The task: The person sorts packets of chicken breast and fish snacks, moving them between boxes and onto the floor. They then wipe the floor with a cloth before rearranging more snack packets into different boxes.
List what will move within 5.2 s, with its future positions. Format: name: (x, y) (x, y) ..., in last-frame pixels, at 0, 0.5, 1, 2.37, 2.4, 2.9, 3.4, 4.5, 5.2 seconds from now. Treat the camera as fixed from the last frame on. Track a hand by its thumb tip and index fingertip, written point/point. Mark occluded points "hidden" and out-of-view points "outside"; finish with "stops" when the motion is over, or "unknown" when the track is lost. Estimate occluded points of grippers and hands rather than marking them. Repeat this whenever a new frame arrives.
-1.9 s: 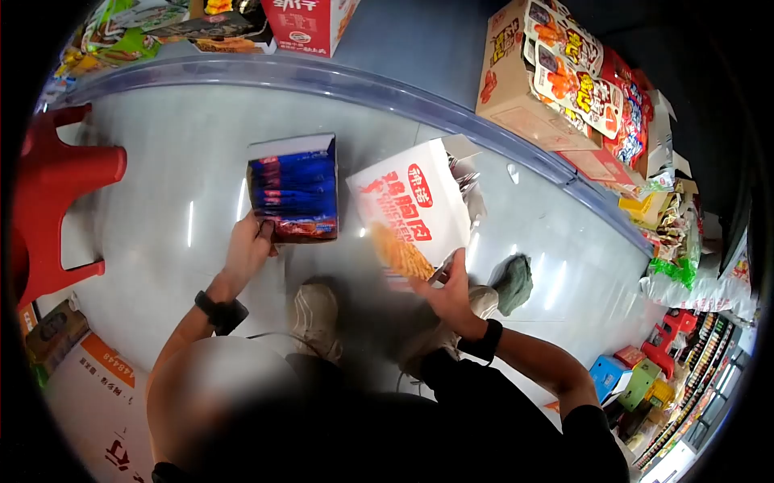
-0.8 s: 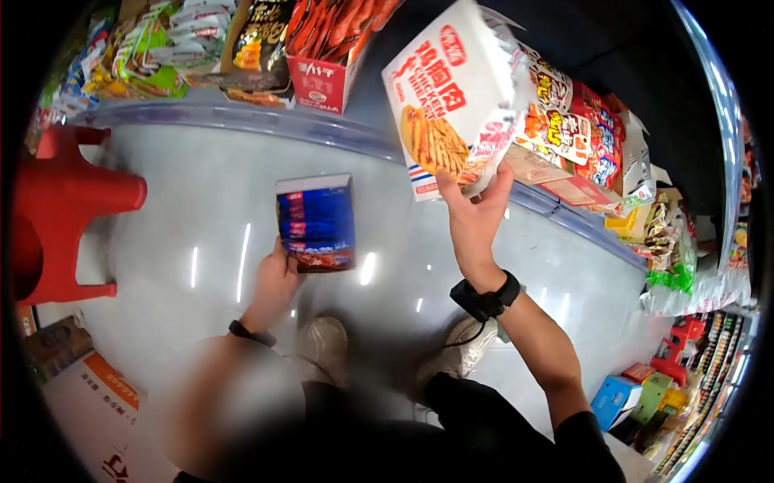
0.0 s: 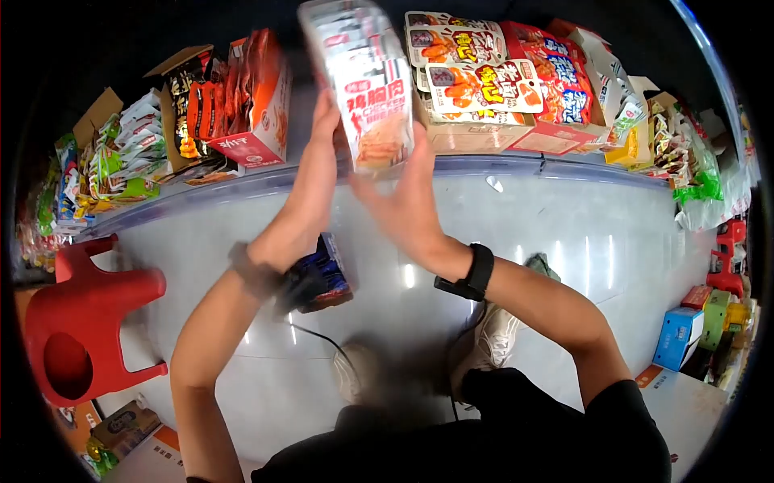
white chicken breast display box: (363, 87) (385, 70) (376, 83) stops
box of blue snack packets: (319, 275) (319, 275) (311, 276) (291, 158) (289, 157) (388, 245) (410, 258) (410, 262) (414, 255)
orange fish snack display box: (248, 103) (248, 103) (248, 103) (248, 103) (248, 103) (248, 103) (248, 103) (242, 245) (229, 289)
left hand: (330, 100)/(346, 91) (342, 81)/(363, 76) (306, 325)/(285, 300) (255, 229)/(245, 194) (254, 228)/(245, 193) (342, 297)/(336, 262) (236, 190)/(214, 159) (264, 322)/(256, 327) (257, 331)/(244, 329)
right hand: (358, 176)/(410, 120) (377, 256)/(383, 206) (352, 309)/(354, 285) (338, 262)/(363, 191) (337, 262)/(362, 191) (401, 302)/(415, 263) (420, 292)/(428, 269) (420, 290)/(427, 272) (427, 285)/(432, 268)

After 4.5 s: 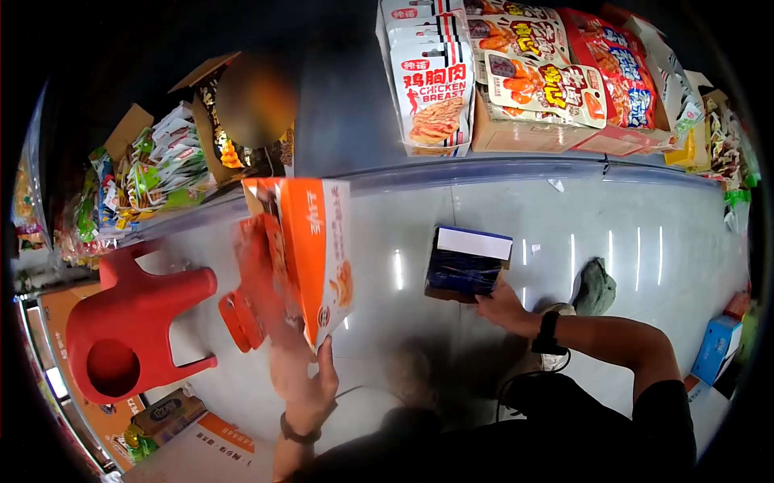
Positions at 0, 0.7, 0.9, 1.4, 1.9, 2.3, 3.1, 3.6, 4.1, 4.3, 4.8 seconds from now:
box of blue snack packets: (468, 264) (472, 260) (496, 250) (540, 227) stops
orange fish snack display box: (294, 260) (281, 292) (274, 292) stops
green cleaning cloth: (594, 287) (594, 287) (594, 287) (595, 284) (479, 318) (358, 329) (320, 133) (332, 61) (359, 93) (338, 102) (296, 151)
left hand: (319, 337)/(311, 345) (310, 334)/(298, 332) (365, 316)/(360, 316) (499, 331)/(510, 322) (480, 339)/(483, 272) (406, 329)/(387, 306) (320, 181)/(287, 158) (324, 144)/(309, 127) (331, 147)/(317, 128) (329, 147)/(317, 130) (341, 221)/(334, 211)
right hand: (477, 294)/(484, 274) (484, 289)/(490, 271) (502, 280)/(515, 252) (594, 282)/(608, 278) (493, 346)/(499, 334) (455, 281)/(446, 256) (334, 147)/(330, 101) (326, 70)/(354, 38) (320, 54)/(331, 34) (323, 74)/(320, 54) (327, 155)/(312, 128)

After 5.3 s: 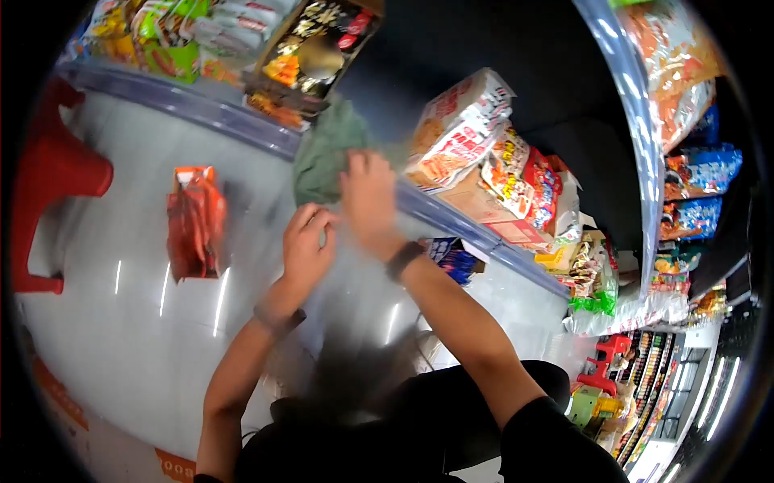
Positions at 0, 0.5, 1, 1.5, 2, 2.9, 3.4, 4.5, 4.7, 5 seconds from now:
box of blue snack packets: (451, 260) (451, 260) (451, 260) (450, 266) (380, 284) (375, 126) (385, 116) (404, 124) (414, 116) (414, 116)
green cleaning cloth: (330, 155) (328, 186) (371, 367) (414, 330) (407, 312) (381, 248) (369, 251) (379, 275) (343, 252) (326, 263)
left hand: (329, 226)/(333, 222) (226, 295)/(203, 287) (376, 298)/(377, 286) (422, 276)/(418, 238) (331, 292)/(340, 254) (339, 159)/(338, 161) (352, 117)/(347, 105) (371, 130)/(369, 112) (336, 141)/(308, 110) (319, 133)/(247, 87)
right hand: (344, 177)/(352, 153) (350, 198)/(343, 185) (378, 350)/(384, 353) (431, 309)/(429, 308) (372, 333)/(367, 323) (377, 206)/(367, 201) (365, 217)/(361, 227) (367, 251)/(378, 268) (323, 221)/(332, 236) (312, 241)/(323, 253)

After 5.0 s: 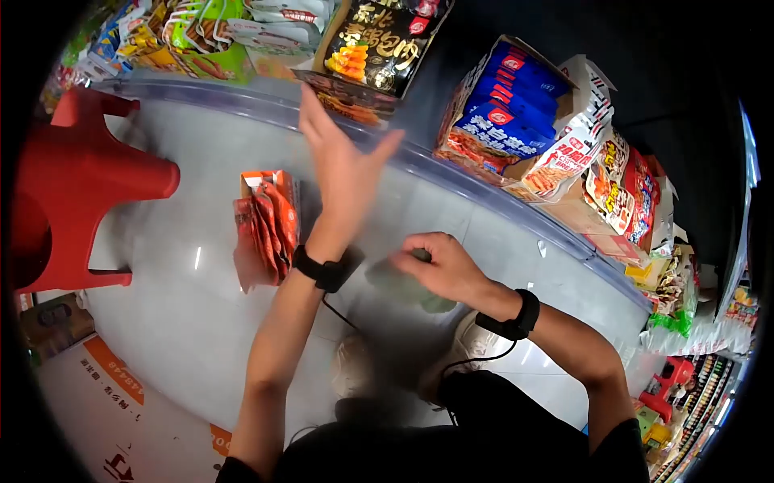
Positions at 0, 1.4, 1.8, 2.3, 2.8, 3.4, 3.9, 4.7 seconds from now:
orange fish snack display box: (267, 227) (267, 227) (267, 227) (267, 227) (267, 227) (322, 221) (342, 233) (339, 240)
green cleaning cloth: (409, 280) (400, 176) (405, 154) (408, 195) (420, 264) (639, 168) (598, 170) (601, 174)
left hand: (398, 134)/(305, 87) (381, 110)/(375, 74) (386, 106)/(378, 93) (378, 165)/(372, 124) (237, 250)/(223, 236) (293, 237)/(297, 223) (320, 255)/(314, 238) (348, 284)/(303, 239)
right hand: (393, 257)/(406, 267) (385, 119)/(384, 75) (389, 114)/(383, 95) (395, 146)/(383, 120) (401, 236)/(397, 236) (722, 196)/(703, 168) (612, 194)/(611, 164) (385, 218)/(382, 205)

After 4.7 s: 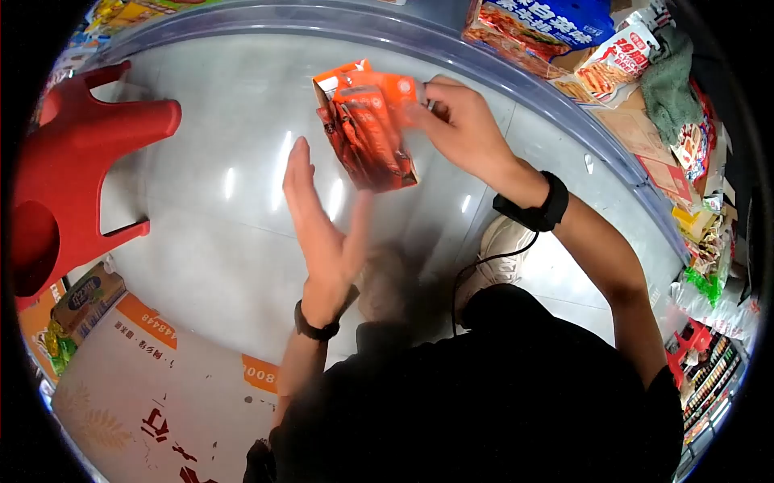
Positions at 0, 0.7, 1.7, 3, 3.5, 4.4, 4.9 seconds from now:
orange fish snack packets: (397, 92) (386, 153) (349, 198) (366, 204) (297, 208) (320, 224) (307, 216)
left hand: (363, 190)/(302, 140) (302, 193)/(273, 156) (327, 189)/(330, 166) (358, 208)/(363, 171) (276, 201)/(280, 136) (254, 192)/(330, 146) (322, 200)/(310, 139)
right hand: (407, 109)/(403, 95) (459, 157)/(422, 124) (378, 116)/(381, 113) (411, 221)/(396, 193) (404, 136)/(401, 123) (404, 192)/(385, 180) (422, 176)/(402, 135)

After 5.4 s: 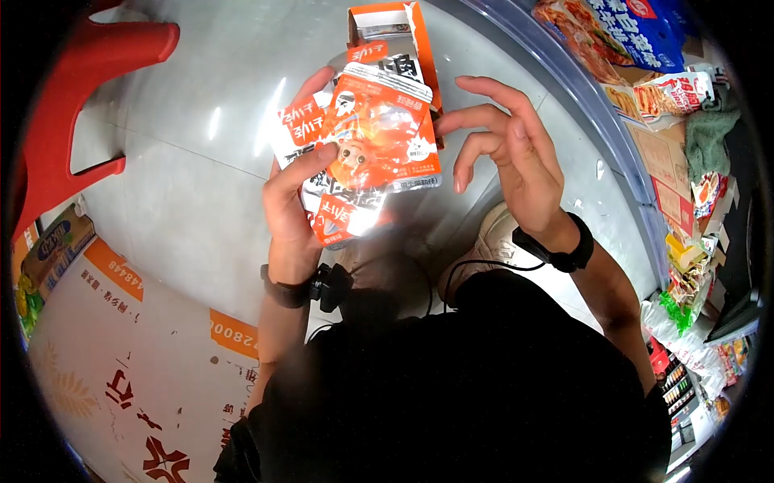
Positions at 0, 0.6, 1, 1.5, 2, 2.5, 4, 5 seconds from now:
orange fish snack packets: (321, 163) (349, 182) (348, 188) (324, 152) (312, 169) (326, 181) (338, 188) (296, 191)
orange fish snack packet: (369, 145) (406, 178) (414, 112) (380, 188) (400, 123) (487, 75) hidden hidden
left hand: (332, 147)/(329, 73) (380, 175)/(392, 101) (301, 149)/(359, 118) (331, 152)/(343, 76) (263, 140)/(289, 84) (208, 153)/(295, 74) (318, 227)/(321, 109) (266, 183)/(258, 101)

